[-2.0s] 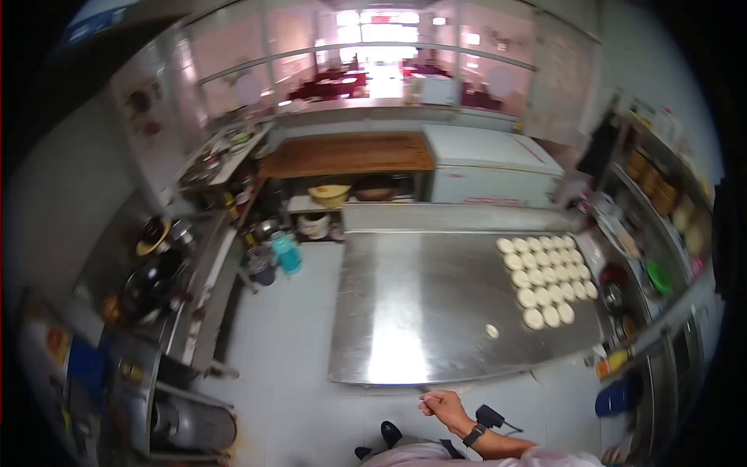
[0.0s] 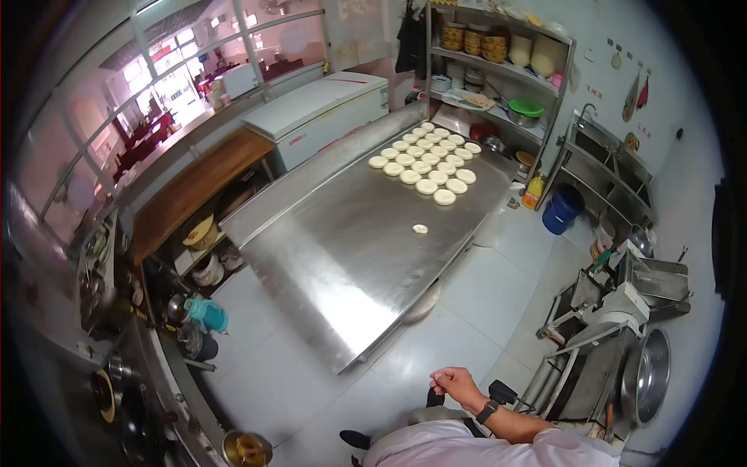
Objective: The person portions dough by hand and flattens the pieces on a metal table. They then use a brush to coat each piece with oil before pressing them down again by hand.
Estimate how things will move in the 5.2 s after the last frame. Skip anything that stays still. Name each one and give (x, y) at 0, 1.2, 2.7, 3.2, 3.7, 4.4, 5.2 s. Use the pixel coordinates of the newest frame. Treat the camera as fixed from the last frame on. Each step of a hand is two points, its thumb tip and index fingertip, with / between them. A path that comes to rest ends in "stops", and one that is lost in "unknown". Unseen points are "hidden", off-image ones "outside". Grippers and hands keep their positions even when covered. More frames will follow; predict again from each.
metal bowl of oil: (247, 449) (375, 183) stops
wooden-handled pastry brush: (247, 451) (384, 180) (370, 167) (382, 153) (396, 150) (387, 149) (427, 122)
left hand: (259, 459)/(258, 455) (377, 190)/(377, 191) (410, 219)/(406, 217) stops
right hand: (444, 369)/(438, 372) (540, 200)/(537, 203) (370, 167)/(372, 169) (380, 150)/(380, 155) (396, 145)/(395, 150) (389, 144)/(390, 148) (427, 119)/(427, 122)

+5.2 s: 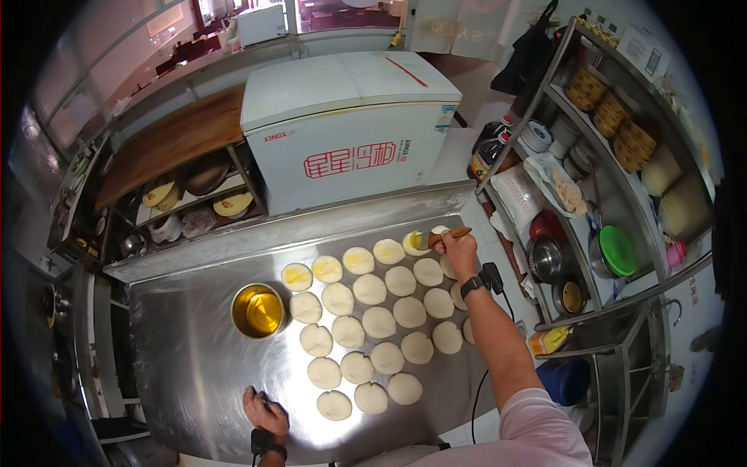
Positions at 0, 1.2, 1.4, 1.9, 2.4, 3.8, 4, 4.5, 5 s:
wooden-handled pastry brush: (439, 238) (330, 297) (371, 287) (467, 265) (428, 285) (402, 331) (306, 309) (255, 308) (290, 317)
right hand: (444, 232)/(442, 236) (332, 293)/(334, 297) (373, 280)/(373, 285) (469, 260)/(467, 264) (427, 290)/(427, 284) (404, 332)/(406, 324) (306, 305)/(308, 303) (251, 306)/(257, 309) (288, 312)/(288, 315)

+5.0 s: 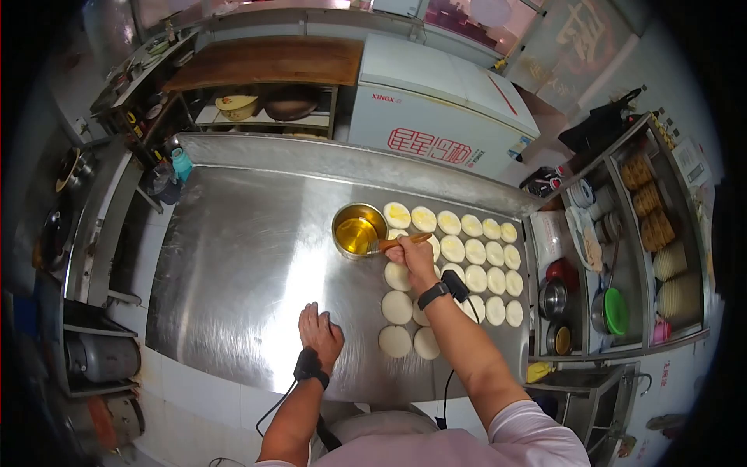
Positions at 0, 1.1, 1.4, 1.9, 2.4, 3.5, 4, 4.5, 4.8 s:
wooden-handled pastry brush: (397, 243) (498, 316) (537, 318) (474, 337) (457, 345) (481, 281) (509, 289) (498, 263) (485, 262)
right hand: (399, 237)/(394, 241) (504, 313)/(500, 314) (542, 314)/(539, 317) (476, 338)/(475, 334) (461, 343)/(458, 343) (484, 282)/(481, 283) (511, 284)/(508, 288) (497, 259)/(494, 264) (487, 259)/(484, 262)

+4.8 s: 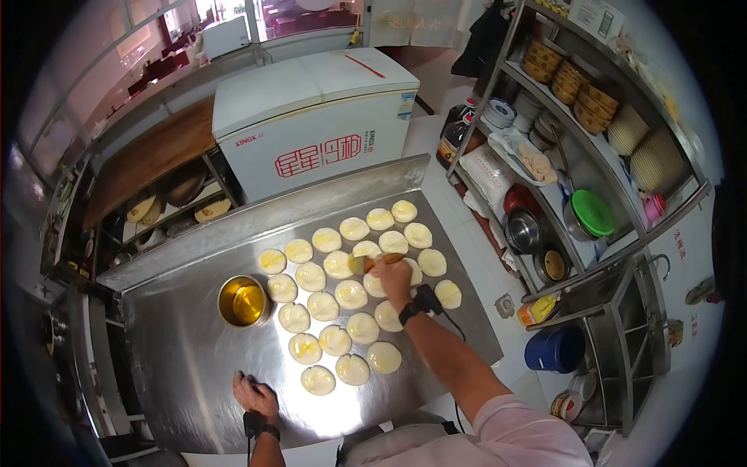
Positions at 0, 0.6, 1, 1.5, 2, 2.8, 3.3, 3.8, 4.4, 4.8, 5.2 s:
wooden-handled pastry brush: (376, 263) (437, 231) (466, 273) (396, 210) (377, 220) (311, 232) (313, 246) (289, 249) (306, 289) (313, 311) (311, 340)
right hand: (377, 259)/(375, 263) (443, 228)/(439, 233) (470, 268)/(466, 272) (402, 207)/(400, 212) (379, 214)/(378, 221) (316, 222)/(317, 229) (310, 241)/(313, 245) (288, 245)/(289, 253) (302, 286)/(305, 289) (312, 309)/(312, 311) (313, 333)/(316, 333)

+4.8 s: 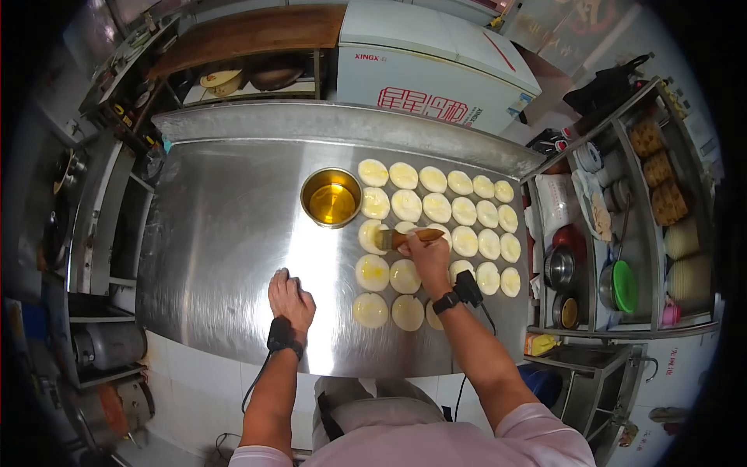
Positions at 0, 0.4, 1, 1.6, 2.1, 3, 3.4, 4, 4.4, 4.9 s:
wooden-handled pastry brush: (409, 238) (392, 266) (408, 279) (430, 320) (438, 332) (488, 328) (499, 295) (523, 296) (530, 303) (532, 262)
right hand: (409, 235)/(406, 238) (400, 260)/(399, 261) (409, 280)/(406, 282) (429, 319)/(426, 321) (448, 331)/(445, 330) (489, 325)/(486, 324) (500, 291)/(494, 294) (526, 291)/(521, 292) (534, 301)/(529, 302) (539, 262)/(536, 262)

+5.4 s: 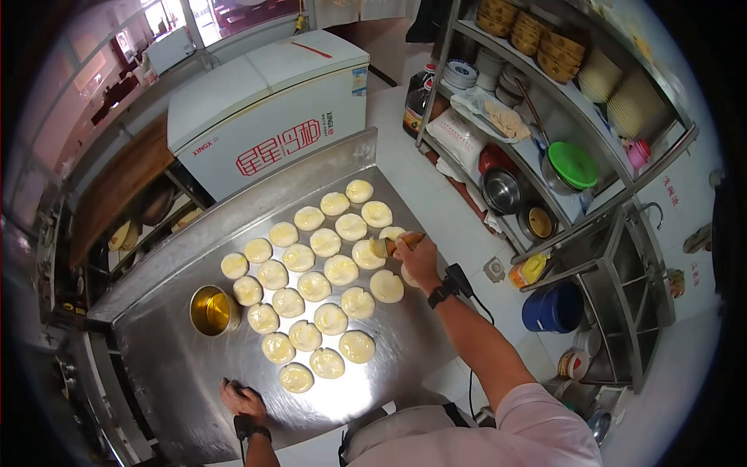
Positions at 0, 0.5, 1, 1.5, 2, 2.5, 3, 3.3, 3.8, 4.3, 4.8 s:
wooden-handled pastry brush: (397, 244) (370, 211) (380, 186) (317, 203) (271, 264) (270, 297) (257, 341) (278, 323) (286, 378) (324, 361) (326, 351)
right hand: (394, 240)/(395, 246) (373, 205)/(372, 211) (384, 180)/(383, 186) (321, 204)/(321, 200) (278, 266)/(272, 262) (285, 297)/(268, 297) (273, 350)/(261, 347) (296, 335)/(279, 329) (282, 382)/(284, 378) (322, 358)/(324, 362) (326, 345)/(326, 347)

